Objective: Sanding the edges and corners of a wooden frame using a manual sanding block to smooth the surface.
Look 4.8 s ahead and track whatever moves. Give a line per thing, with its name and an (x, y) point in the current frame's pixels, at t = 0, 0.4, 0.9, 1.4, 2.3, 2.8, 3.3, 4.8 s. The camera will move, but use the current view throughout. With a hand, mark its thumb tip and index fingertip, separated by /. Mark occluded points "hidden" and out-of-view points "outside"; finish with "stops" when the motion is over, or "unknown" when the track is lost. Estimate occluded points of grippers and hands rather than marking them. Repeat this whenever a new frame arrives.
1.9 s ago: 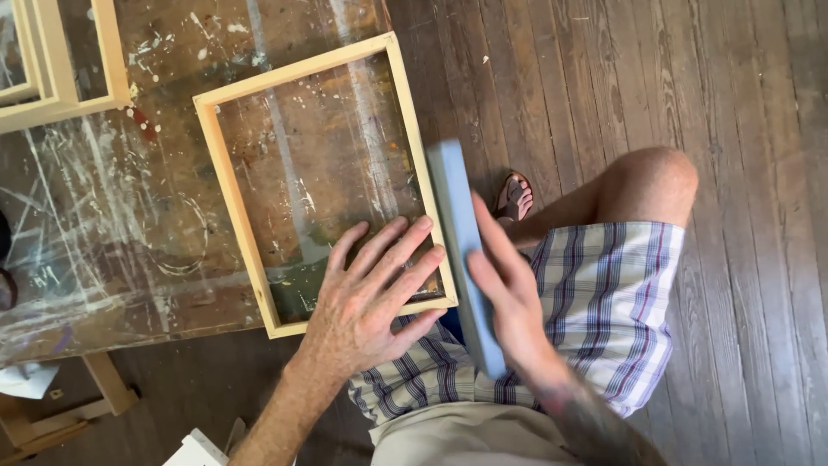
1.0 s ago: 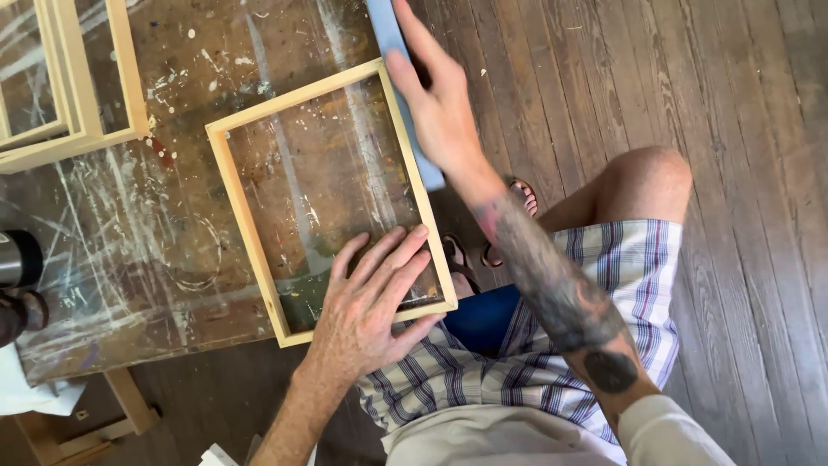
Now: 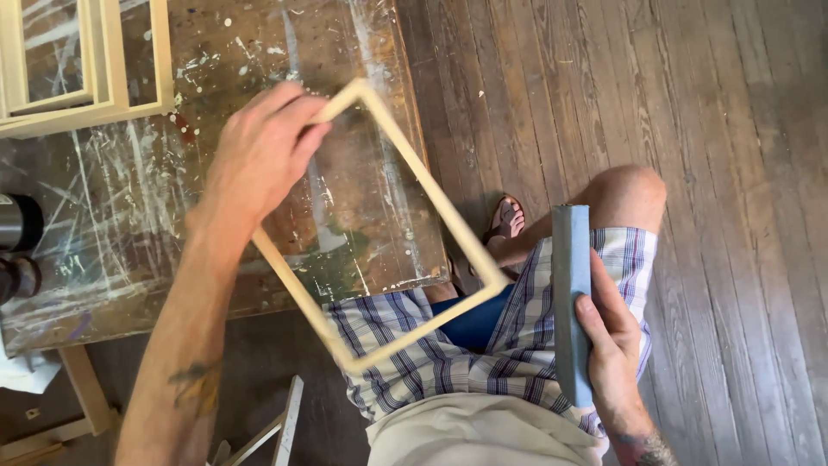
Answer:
light wooden rectangular frame: (354, 227) (343, 210) (331, 207) (331, 204) (329, 202) (329, 209) (323, 204) (332, 208)
long blue sanding block: (572, 306) (539, 289) (485, 292) (491, 284) (486, 253) (516, 264) (505, 263) (464, 238)
left hand: (325, 129)/(325, 114) (237, 200)/(224, 198) (435, 299)/(415, 238) (439, 286)/(450, 256) (454, 276)/(441, 226) (439, 269)/(427, 275) (430, 271)/(420, 269) (458, 284)/(438, 210)
right hand: (583, 298)/(593, 256) (550, 285)/(558, 240) (495, 291)/(500, 243) (508, 280)/(511, 234) (491, 253)/(503, 207) (521, 268)/(538, 222) (509, 266)/(527, 220) (459, 240)/(479, 190)

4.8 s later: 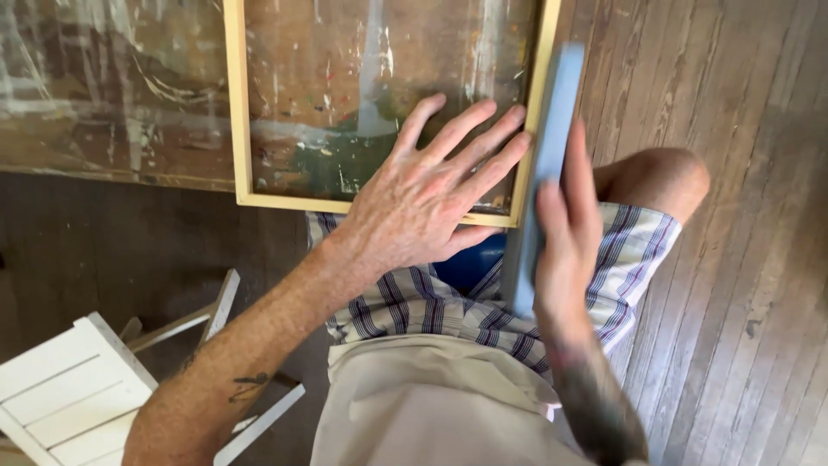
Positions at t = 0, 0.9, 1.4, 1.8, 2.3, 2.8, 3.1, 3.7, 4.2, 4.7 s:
long blue sanding block: (545, 179) (548, 215) (553, 137) outside (577, 12) (570, 41) (535, 205) (528, 250) (539, 225) (543, 174)
left hand: (504, 228)/(526, 134) (481, 229)/(514, 138) (489, 228)/(513, 141) (495, 230)/(520, 142) (500, 236)/(527, 137) (502, 233)/(528, 135) (501, 232)/(522, 136) (498, 236)/(521, 136) (494, 230)/(514, 140) (486, 229)/(514, 141)
right hand: (548, 179)/(580, 124) (548, 208)/(570, 142) (556, 140)/(586, 76) outside (580, 10)/outside (568, 45)/outside (538, 193)/(576, 134) (533, 239)/(559, 180) (541, 218)/(561, 155) (544, 178)/(566, 116)

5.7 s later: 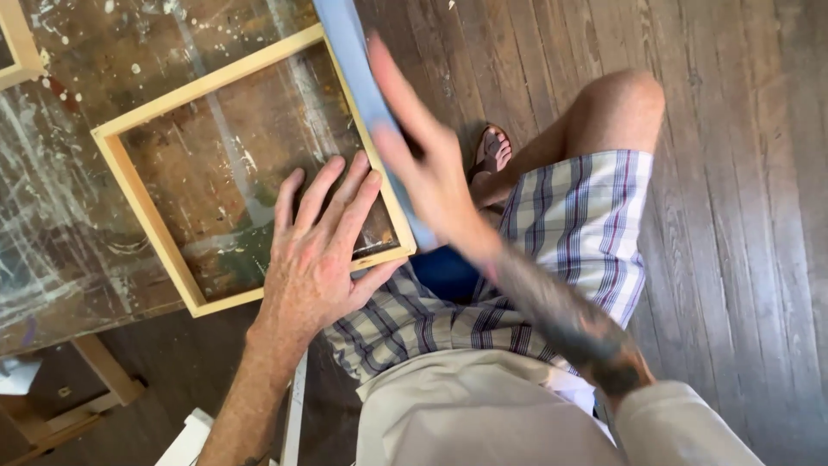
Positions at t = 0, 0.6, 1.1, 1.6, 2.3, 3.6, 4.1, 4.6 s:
long blue sanding block: (374, 116) (405, 199) (388, 140) (360, 64) (408, 209) (394, 164) (403, 193) (398, 193)
right hand: (382, 141)/(385, 67) (404, 212)/(406, 143) (390, 162)/(393, 94) (360, 71)/(363, 5) (408, 219)/(405, 160) (389, 169)/(391, 104) (399, 200)/(399, 136) (395, 191)/(403, 116)

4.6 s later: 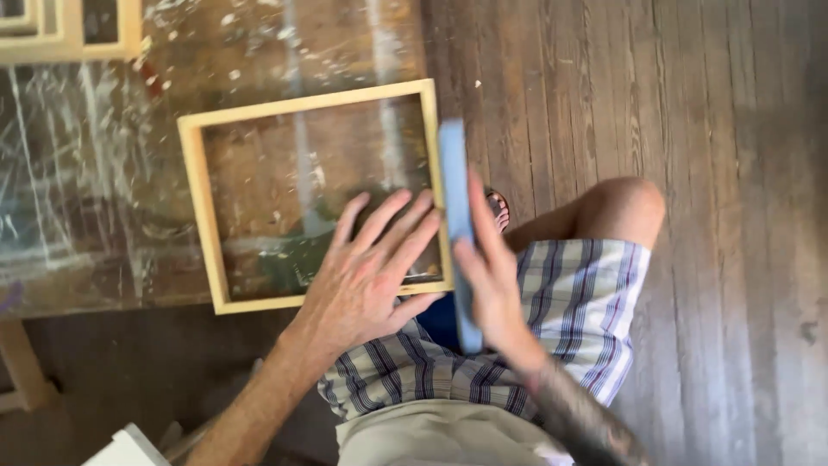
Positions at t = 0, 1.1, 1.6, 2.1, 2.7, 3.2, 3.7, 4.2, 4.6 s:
light wooden rectangular frame: (320, 198) (305, 197) (308, 202) (307, 201) (337, 192) (357, 183) (361, 187) (356, 188) (356, 182)
long blue sanding block: (459, 236) (461, 147) (460, 135) (463, 169) (454, 127) (457, 136) (453, 157) (453, 173) (543, 191)
left hand: (448, 294)/(438, 213) (452, 295)/(440, 212) (451, 295)/(441, 212) (451, 296)/(439, 214) (452, 295)/(443, 214) (445, 302)/(435, 221) (444, 303)/(434, 225) (438, 302)/(432, 223) (462, 334)/(470, 232)
right hand: (461, 234)/(476, 172) (451, 152)/(476, 96) (451, 139)/(479, 84) (452, 173)/(481, 119) (454, 146)/(473, 88) (455, 164)/(467, 112) (451, 185)/(465, 137) (450, 193)/(464, 146) (547, 195)/(558, 152)

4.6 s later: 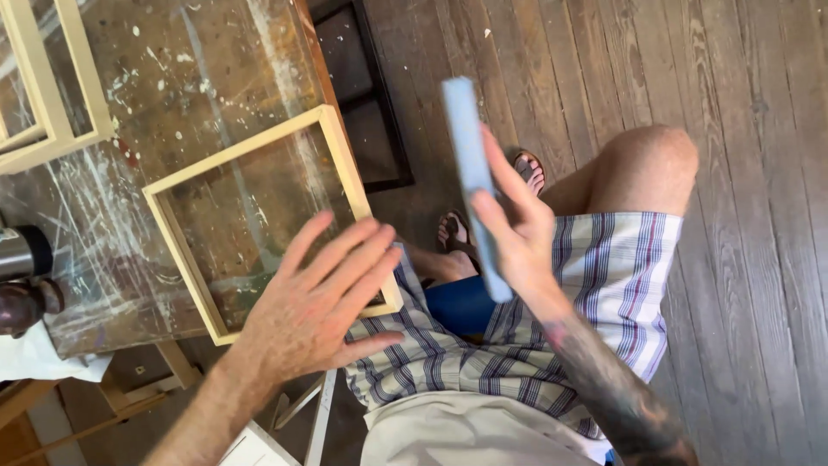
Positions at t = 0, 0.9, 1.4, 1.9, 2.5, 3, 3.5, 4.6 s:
light wooden rectangular frame: (272, 230) (272, 230) (272, 230) (272, 230) (272, 230) (244, 232) (242, 242) (235, 245)
long blue sanding block: (476, 189) (531, 224) (521, 231) (517, 234) (470, 256) (391, 281) (351, 165) (331, 144)
left hand: (409, 353)/(400, 248) (393, 318)/(405, 235) (405, 356)/(435, 322) unknown
right hand: (477, 195)/(490, 139) (535, 232)/(549, 167) (522, 239)/(536, 176) (518, 241)/(531, 179) (470, 264)/(480, 209) (390, 290)/(399, 227) (327, 159)/(347, 90) (317, 155)/(331, 81)

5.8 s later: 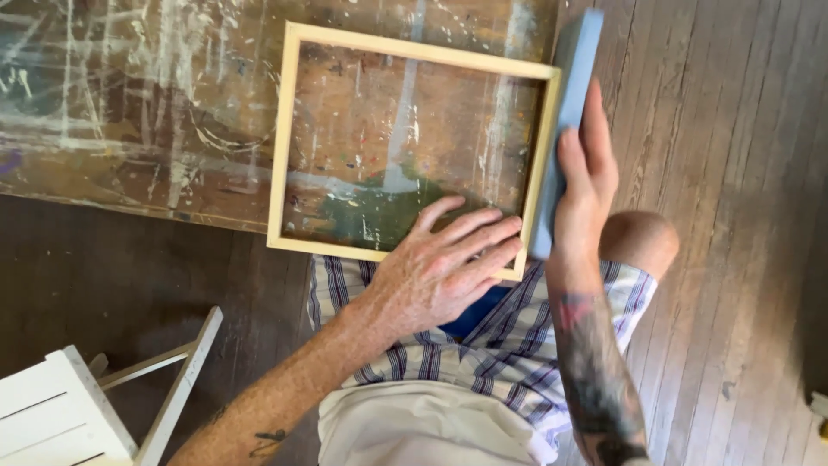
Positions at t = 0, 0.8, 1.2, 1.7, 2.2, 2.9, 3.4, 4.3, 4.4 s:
light wooden rectangular frame: (409, 153) (419, 160) (430, 156) (462, 160) (462, 160) (462, 160) (435, 196) (433, 124) (433, 124)
long blue sanding block: (564, 133) (558, 103) (545, 363) (593, 342) (600, 342) (593, 334) (604, 335) (572, 301) (572, 296)
left hand: (496, 268)/(517, 242) (496, 274)/(521, 244) (477, 277)/(512, 237) (486, 295)/(502, 284) (577, 164)/(558, 87) (501, 284)/(537, 260) (447, 104)/(435, 86) (352, 75)/(314, 51) (426, 175)/(408, 136)
right hand: (566, 129)/(592, 84) (567, 95)/(590, 59) (552, 376)/(570, 344) (601, 350)/(617, 314) (608, 352)/(623, 315) (603, 343)/(618, 305) (613, 339)/(631, 305) (586, 304)/(606, 260) (584, 298)/(604, 252)

